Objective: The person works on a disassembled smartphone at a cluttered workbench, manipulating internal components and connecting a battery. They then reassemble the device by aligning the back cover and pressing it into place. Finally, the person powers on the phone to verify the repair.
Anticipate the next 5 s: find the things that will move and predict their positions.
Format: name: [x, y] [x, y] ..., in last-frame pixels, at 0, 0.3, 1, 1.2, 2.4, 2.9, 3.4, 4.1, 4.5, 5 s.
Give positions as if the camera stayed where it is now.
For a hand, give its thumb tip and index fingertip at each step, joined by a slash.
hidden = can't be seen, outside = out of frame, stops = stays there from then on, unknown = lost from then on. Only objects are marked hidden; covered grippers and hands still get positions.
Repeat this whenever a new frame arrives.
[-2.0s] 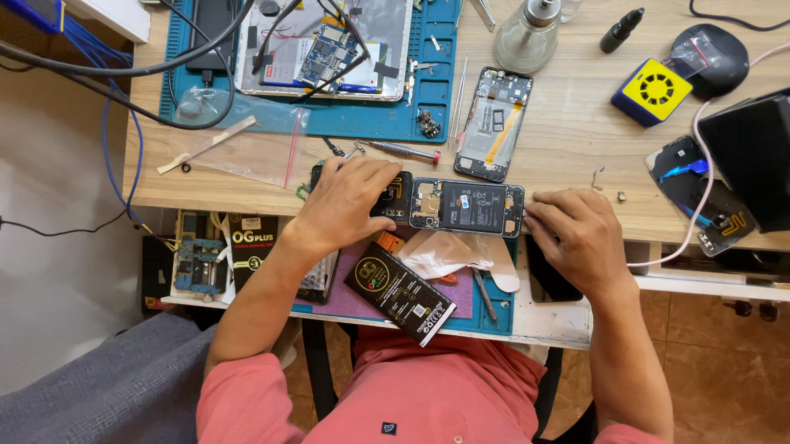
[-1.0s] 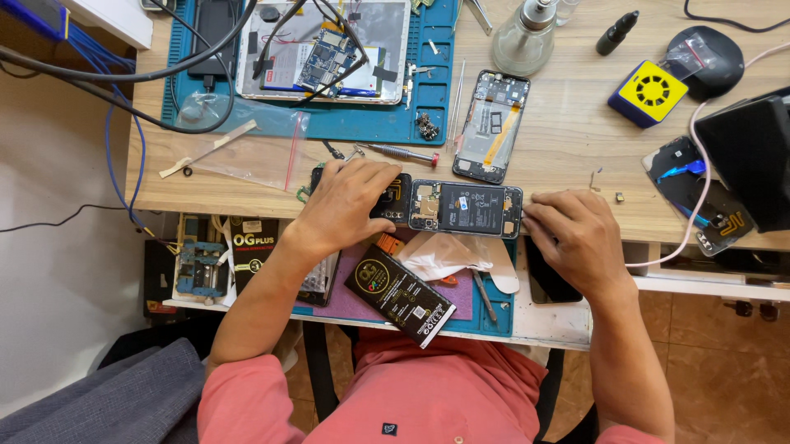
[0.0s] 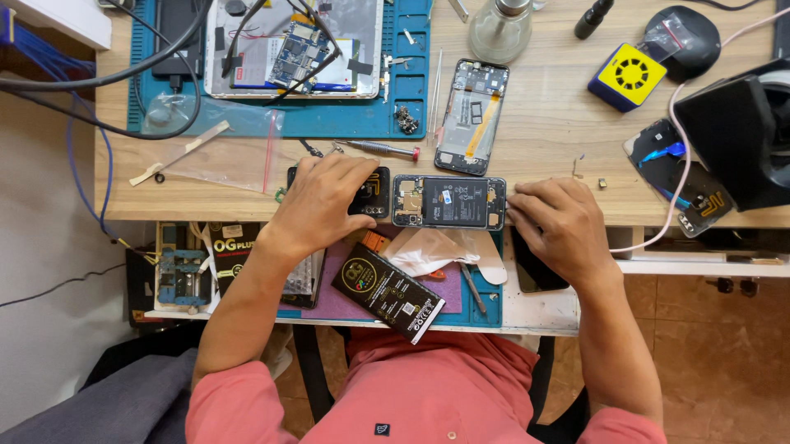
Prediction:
black phone screen panel: [341, 194] [341, 191] [361, 195] [357, 195] [346, 171] [346, 179] [348, 177] [353, 178] [358, 182] [363, 182]
left hand: [369, 227]/[377, 163] [369, 226]/[378, 164] [391, 228]/[397, 160] [393, 229]/[403, 156] [346, 195]/[325, 135] [341, 201]/[363, 139] [338, 197]/[374, 142] [360, 210]/[375, 141] [371, 213]/[376, 144] [372, 215]/[377, 148]
right hand: [508, 207]/[512, 201] [511, 204]/[512, 200] [511, 205]/[509, 198] [508, 208]/[509, 192] [386, 224]/[409, 180] [400, 186]/[386, 180] [398, 187]/[392, 189] [405, 180]/[411, 187] [411, 179]/[416, 185] [418, 178]/[423, 185]

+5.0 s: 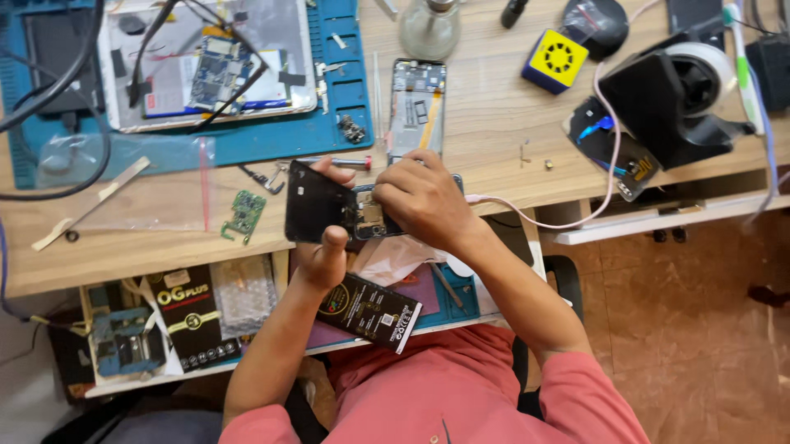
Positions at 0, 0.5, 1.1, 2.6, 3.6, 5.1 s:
black phone screen panel: [320, 205] [327, 208] [327, 212] [322, 208] [283, 208] [292, 217]
left hand: [337, 239]/[328, 165] [339, 235]/[329, 160] [339, 243]/[327, 161] [343, 238]/[327, 164] [274, 210]/[271, 168] [269, 232]/[236, 216]
right hand: [376, 189]/[382, 195] [389, 184]/[387, 193] [388, 187]/[386, 192] [381, 189]/[379, 191] [354, 193]/[357, 199] [350, 198]/[352, 201]

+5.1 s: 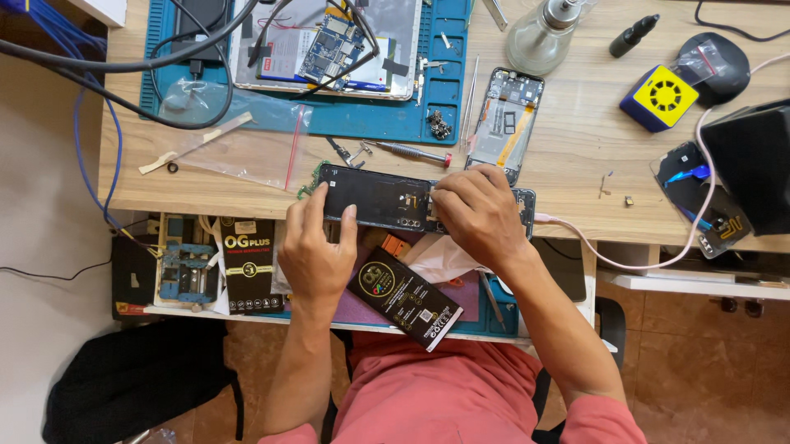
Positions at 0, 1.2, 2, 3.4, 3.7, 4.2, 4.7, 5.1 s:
left hand: [351, 207]/[326, 185] [429, 189]/[433, 187] [433, 195]/[426, 199] [437, 190]/[433, 191] [438, 189]/[436, 189] [441, 190]/[439, 188] [440, 189]/[440, 188] [437, 207]/[453, 185]
right hand: [434, 193]/[435, 196] [443, 192]/[445, 193] [454, 191]/[457, 189] [449, 215]/[457, 196] [450, 214]/[458, 196] [450, 213]/[456, 194] [439, 213]/[454, 192] [437, 214]/[456, 192]

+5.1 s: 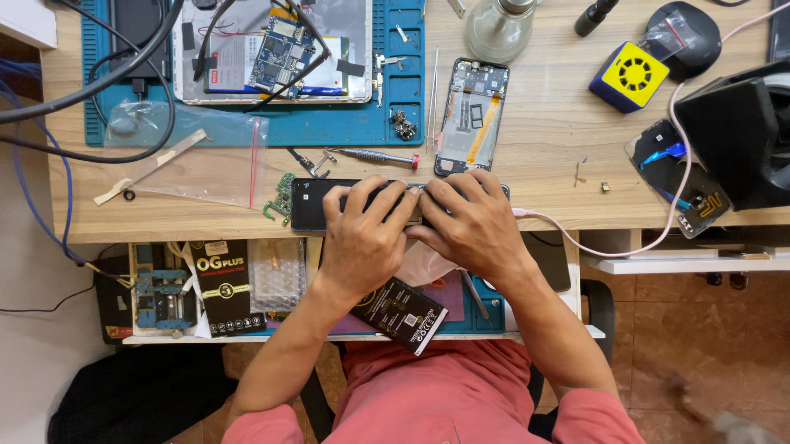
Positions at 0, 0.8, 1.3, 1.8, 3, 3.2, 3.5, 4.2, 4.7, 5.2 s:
left hand: [403, 216]/[417, 191] [382, 215]/[407, 190] [391, 215]/[406, 196] [394, 218]/[408, 197] [398, 220]/[408, 193] [402, 223]/[411, 195] stops
right hand: [403, 224]/[422, 197] [403, 226]/[418, 195] [403, 226]/[416, 194] [405, 228]/[416, 195] [415, 227]/[423, 197] [418, 226]/[422, 197] [417, 226]/[421, 198] [411, 228]/[421, 200] [411, 237]/[421, 201] [416, 236]/[422, 200]

